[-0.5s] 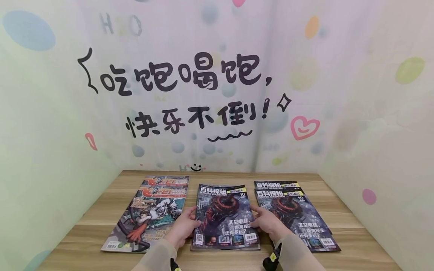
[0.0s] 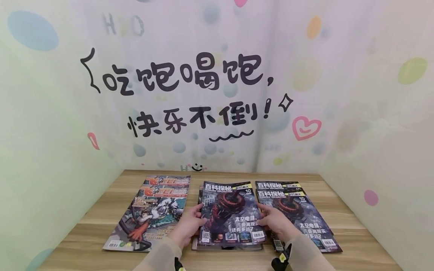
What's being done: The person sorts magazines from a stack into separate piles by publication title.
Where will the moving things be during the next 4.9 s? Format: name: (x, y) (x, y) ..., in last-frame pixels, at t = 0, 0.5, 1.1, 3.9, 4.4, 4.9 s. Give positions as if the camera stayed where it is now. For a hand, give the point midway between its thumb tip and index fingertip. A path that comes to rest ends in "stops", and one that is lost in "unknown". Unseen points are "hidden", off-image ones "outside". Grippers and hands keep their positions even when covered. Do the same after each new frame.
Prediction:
dark science magazine with red machine cover: (230, 212) (245, 213) (265, 216) (309, 232) stops
left hand: (204, 211) (216, 213) (236, 217) (285, 239) (275, 229) (258, 221)
right hand: (256, 213) (270, 214) (290, 218) unknown

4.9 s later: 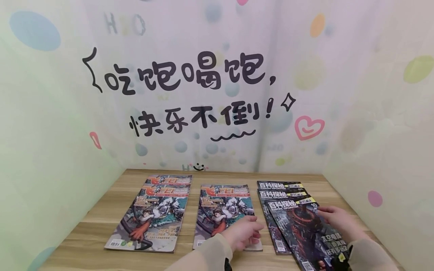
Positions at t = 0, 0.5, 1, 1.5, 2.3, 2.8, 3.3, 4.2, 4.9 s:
left hand: (260, 222) (249, 220) (236, 217) (221, 211) (204, 208) (201, 211) (201, 212) (197, 216) (197, 217)
right hand: (314, 209) (297, 206) (278, 207) (264, 209) (256, 213) stops

